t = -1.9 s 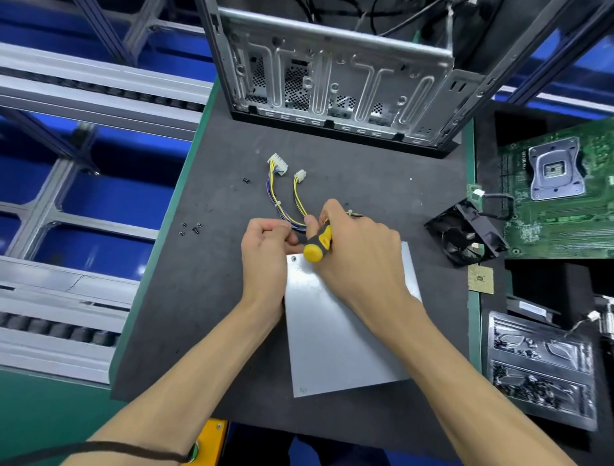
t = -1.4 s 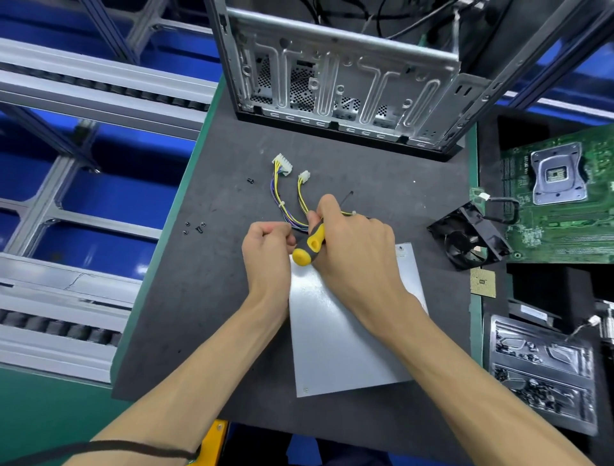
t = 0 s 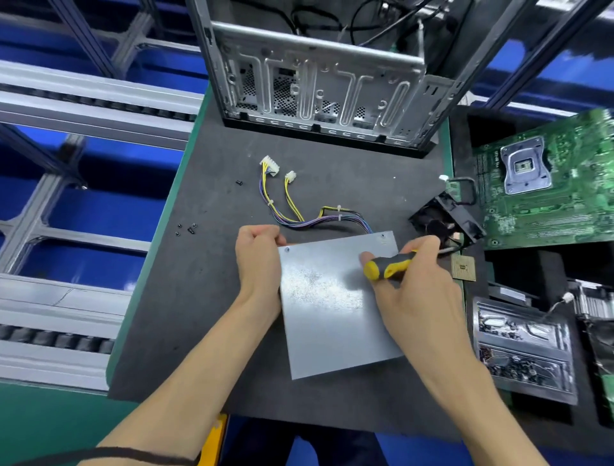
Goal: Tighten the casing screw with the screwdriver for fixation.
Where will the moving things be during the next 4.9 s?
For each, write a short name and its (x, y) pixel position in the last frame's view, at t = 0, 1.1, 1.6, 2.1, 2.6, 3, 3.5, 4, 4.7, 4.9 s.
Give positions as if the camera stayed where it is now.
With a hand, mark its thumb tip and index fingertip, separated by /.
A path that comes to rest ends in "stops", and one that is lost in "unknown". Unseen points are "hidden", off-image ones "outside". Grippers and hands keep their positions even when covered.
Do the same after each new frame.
yellow and black screwdriver: (395, 264) (391, 262) (480, 245) (414, 239) (406, 239) (424, 246) (451, 252) (464, 332) (411, 229) (450, 218)
silver power supply with cables: (341, 304) (338, 305) (340, 308) (340, 308) (340, 308) (340, 308) (340, 308) (342, 308) (305, 296) (311, 297)
left hand: (277, 244)/(273, 242) (261, 240)/(263, 232) (274, 202)/(283, 190) (275, 213)/(282, 210) (287, 225)/(290, 218) (297, 226)/(308, 216) (327, 224)/(333, 229) (364, 240)/(356, 241) (275, 227)/(266, 232) (306, 208)/(314, 207)
right hand: (363, 260)/(406, 263) (367, 244)/(393, 250) (454, 212)/(423, 221) (377, 215)/(367, 231) (368, 213)/(360, 232) (385, 219)/(373, 235) (416, 221)/(402, 236) (445, 280)/(436, 288) (397, 193)/(385, 206) (438, 186)/(422, 208)

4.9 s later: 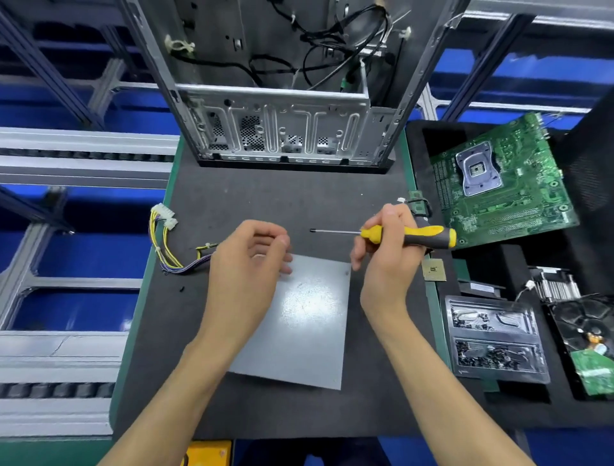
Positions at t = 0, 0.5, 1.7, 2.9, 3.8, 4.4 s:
yellow and black screwdriver: (398, 235) (439, 247) (434, 255) (417, 238) (384, 233) (367, 230)
left hand: (277, 239)/(283, 238) (327, 238)/(332, 234) (330, 257)/(339, 253) (349, 272)/(351, 271) (337, 266)/(338, 267) (333, 264)/(332, 267)
right hand: (385, 208)/(374, 230) (423, 219)/(407, 243) (416, 228)/(402, 254) (387, 221)/(398, 255) (356, 216)/(374, 247) (358, 243)/(345, 252)

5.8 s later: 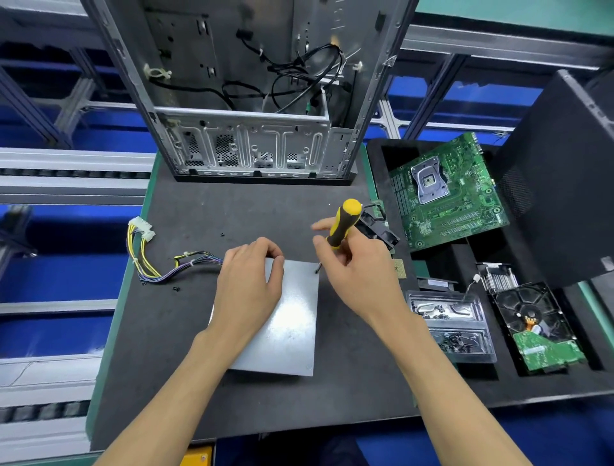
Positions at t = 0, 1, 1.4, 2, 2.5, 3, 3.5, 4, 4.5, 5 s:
yellow and black screwdriver: (340, 229) (349, 240) (359, 310) (335, 332) (354, 345) (358, 346) (338, 345) (328, 338) (322, 339) (325, 343)
left hand: (275, 257)/(276, 260) (274, 258)/(276, 260) (270, 272)/(272, 271) (237, 295)/(238, 295) (275, 315)/(277, 313) stops
right hand: (318, 239)/(318, 242) (333, 249)/(321, 251) (337, 330)/(333, 330) (321, 355)/(319, 354) (335, 357)/(335, 364) (340, 358)/(336, 357) (322, 361)/(312, 359) (298, 356)/(297, 347) (304, 365)/(320, 354) (302, 366)/(300, 369)

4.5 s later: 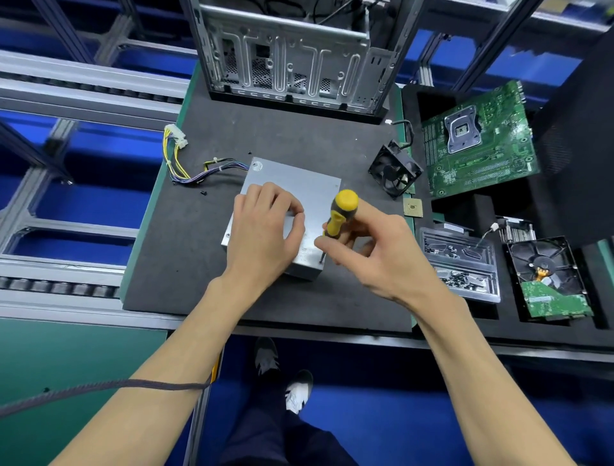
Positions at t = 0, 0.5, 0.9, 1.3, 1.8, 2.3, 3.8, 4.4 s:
left hand: (294, 213)/(291, 212) (295, 215)/(291, 213) (294, 214)/(292, 213) (294, 213)/(291, 213) (353, 142)/(356, 152) (366, 169)/(368, 178) (361, 175)/(362, 184) (355, 174)/(357, 183)
right hand: (318, 241)/(333, 236) (315, 244)/(313, 247) (322, 241)/(330, 246) (312, 241)/(328, 241) (310, 239)/(335, 249) (317, 243)/(334, 233) (311, 232)/(335, 235) (321, 241)/(331, 240)

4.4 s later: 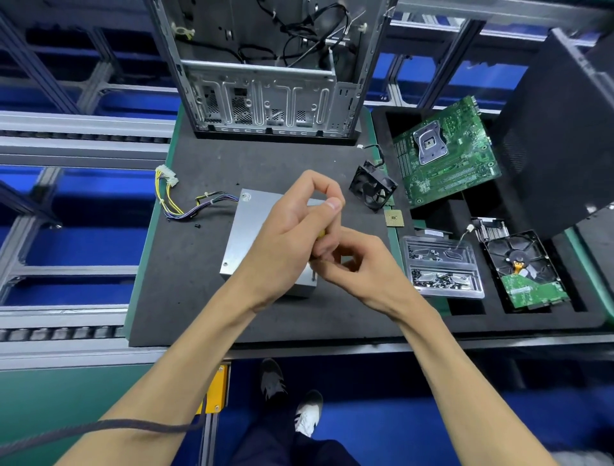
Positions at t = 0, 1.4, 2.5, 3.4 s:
yellow and black screwdriver: (321, 236) (324, 258) (340, 242) (334, 248)
left hand: (333, 201)/(335, 209) (334, 204)/(336, 210) (266, 215)/(272, 215) (263, 210)/(257, 217)
right hand: (310, 261)/(319, 260) (304, 262)/(333, 261) (336, 241)/(353, 255) (339, 250)/(355, 268)

